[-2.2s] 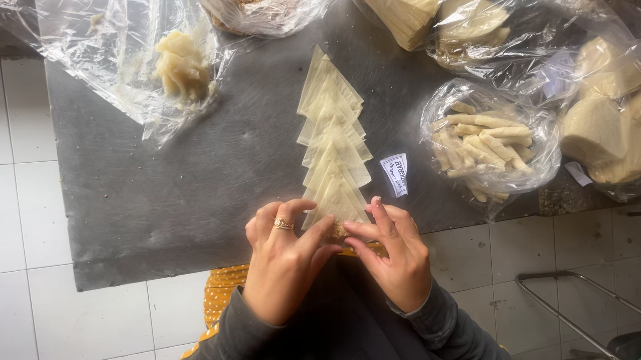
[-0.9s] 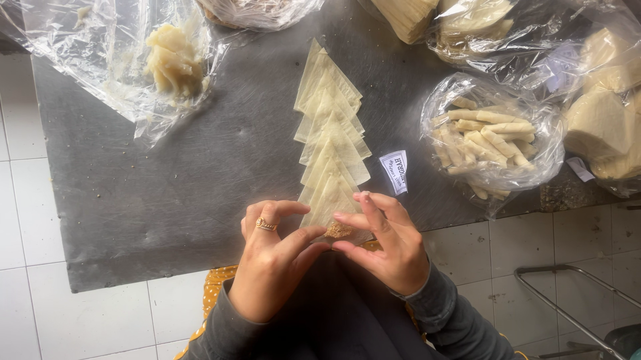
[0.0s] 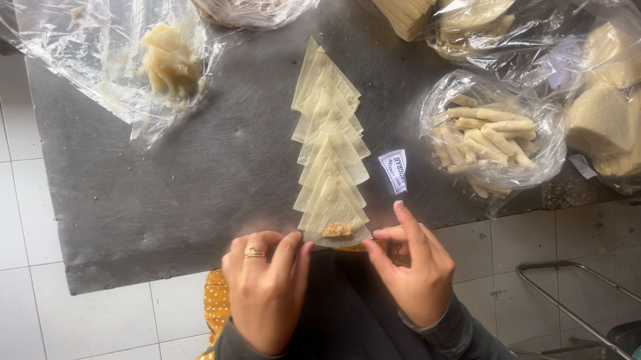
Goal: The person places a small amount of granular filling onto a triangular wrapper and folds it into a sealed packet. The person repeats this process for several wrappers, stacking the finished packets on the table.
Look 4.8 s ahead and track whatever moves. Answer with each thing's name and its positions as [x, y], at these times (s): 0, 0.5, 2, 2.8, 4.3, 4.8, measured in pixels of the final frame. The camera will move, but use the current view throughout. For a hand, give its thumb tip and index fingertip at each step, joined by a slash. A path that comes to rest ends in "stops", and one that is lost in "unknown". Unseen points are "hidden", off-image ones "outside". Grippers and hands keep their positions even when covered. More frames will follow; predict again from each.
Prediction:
left hand: [307, 245]/[297, 233] [310, 236]/[303, 236] [330, 249]/[333, 235] [324, 252]/[329, 234] [332, 241]/[329, 234] [324, 238]/[331, 227]
right hand: [370, 240]/[399, 200] [368, 236]/[390, 191] [345, 234]/[368, 192] [341, 253]/[352, 219] [346, 233]/[357, 166] [343, 229]/[358, 150]

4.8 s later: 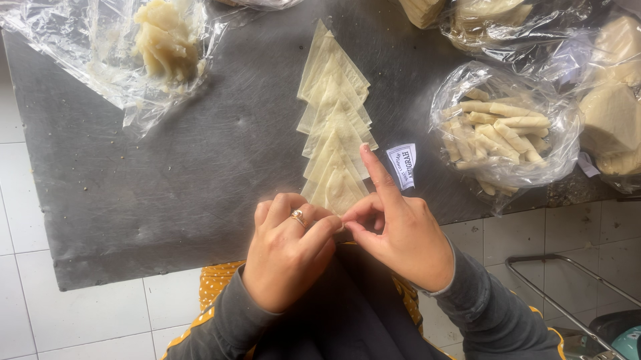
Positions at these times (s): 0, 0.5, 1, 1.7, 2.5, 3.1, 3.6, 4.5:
triangular pastry wrapper with filling: [340, 211] [342, 210] [337, 209] [341, 204] [342, 202] [335, 200] [337, 197] [335, 194]
left hand: [329, 234]/[338, 223] [327, 234]/[339, 218] [331, 236]/[341, 221] [326, 221]/[338, 213] [326, 220]/[330, 219] [328, 221]/[338, 210] [325, 214]/[334, 207] [328, 206]/[329, 211]
right hand: [348, 225]/[368, 144] [352, 227]/[365, 165] [347, 228]/[360, 177] [352, 227]/[347, 205] [352, 226]/[365, 170] [342, 219]/[344, 163] [343, 215]/[356, 177] [345, 211]/[346, 166]

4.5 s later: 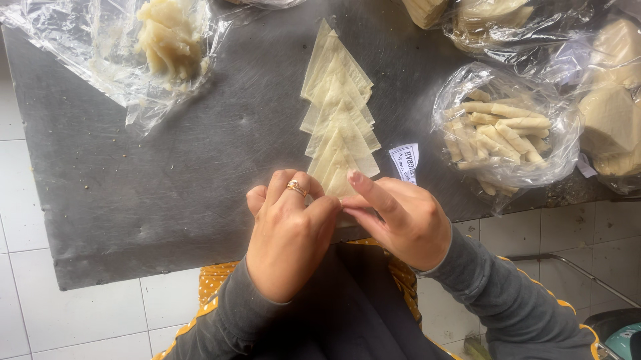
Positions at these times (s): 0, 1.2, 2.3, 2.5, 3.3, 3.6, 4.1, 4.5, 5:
triangular pastry wrapper with filling: [340, 194] [340, 194] [341, 187] [339, 185] [344, 183] [342, 181] [339, 179] [337, 174] [340, 171]
left hand: [332, 206]/[334, 211] [327, 206]/[337, 201] [326, 201]/[327, 205] [326, 199]/[334, 194] [320, 193]/[324, 197] [327, 193]/[332, 182] [322, 190]/[333, 186] [323, 187]/[337, 178] [320, 182]/[332, 180]
right hand: [349, 211]/[352, 166] [350, 214]/[350, 187] [353, 203]/[360, 174] [346, 200]/[353, 169] [351, 196]/[363, 169] [350, 192]/[369, 159] [345, 193]/[355, 160] [347, 183]/[366, 126] [348, 183]/[371, 148]

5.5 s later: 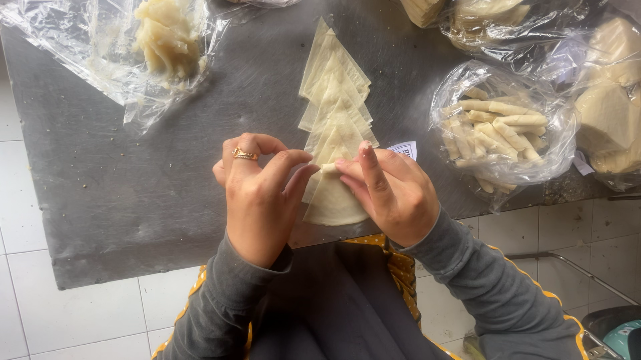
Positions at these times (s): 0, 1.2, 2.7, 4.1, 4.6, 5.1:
triangular pastry wrapper with filling: [330, 168] [329, 161] [348, 141] [394, 293] [395, 290] [397, 308]
left hand: [314, 168]/[305, 158] [317, 181]/[308, 178] [318, 181]/[310, 177] [395, 325]/[398, 286] [381, 295]/[397, 270] [394, 317]/[411, 304]
right hand: [342, 177]/[369, 138] [341, 170]/[362, 123] [368, 148]/[403, 57] [406, 301]/[470, 224] [407, 297]/[472, 229] [399, 308]/[504, 289]

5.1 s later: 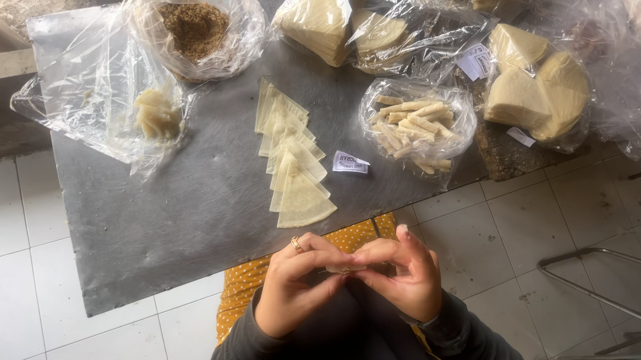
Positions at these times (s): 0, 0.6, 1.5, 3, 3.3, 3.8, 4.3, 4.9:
triangular pastry wrapper with filling: [346, 268] [357, 239] [347, 111] [335, 105] stops
small white printed paper label: [351, 163] [351, 163] [351, 163] [324, 126] [240, 51] [232, 47] [310, 137] [315, 208]
left hand: [346, 277]/[350, 259] [333, 262]/[320, 218] [193, 236]/[187, 228] [276, 244]/[281, 233] [279, 256]/[271, 241] [276, 265]/[264, 252] [274, 254]/[264, 241] [280, 239]/[268, 227]
right hand: [357, 276]/[403, 224] [368, 250]/[405, 190] [349, 119]/[372, 61] [332, 129]/[351, 53] [233, 38]/outside [233, 41]/outside [306, 135]/[330, 49] [317, 197]/[304, 159]

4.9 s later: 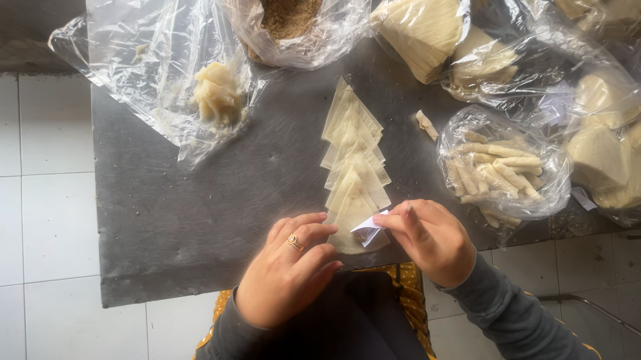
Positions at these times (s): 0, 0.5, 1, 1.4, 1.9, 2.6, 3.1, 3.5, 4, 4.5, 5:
small white printed paper label: [369, 230] [369, 230] [373, 233] [422, 208] [405, 177] [287, 21] [354, 138] [367, 223] [384, 215] [437, 185] [424, 182]
left hand: [338, 265]/[330, 253] [341, 253]/[332, 238] [350, 255]/[345, 232] [361, 250]/[357, 227] [323, 228]/[314, 221] [297, 222]/[285, 205] [299, 220]/[288, 202] [324, 238]/[318, 212] [344, 245]/[346, 214] [310, 242]/[309, 226] [325, 238]/[314, 236]
right hand: [384, 225]/[411, 199] [382, 262]/[369, 265] [394, 261]/[404, 260] [440, 212]/[494, 182] [428, 181]/[491, 124] [304, 8]/outside [370, 123]/[427, 54] [387, 223]/[403, 199] [406, 228]/[411, 204] [454, 202]/[489, 169] [387, 232]/[408, 195]

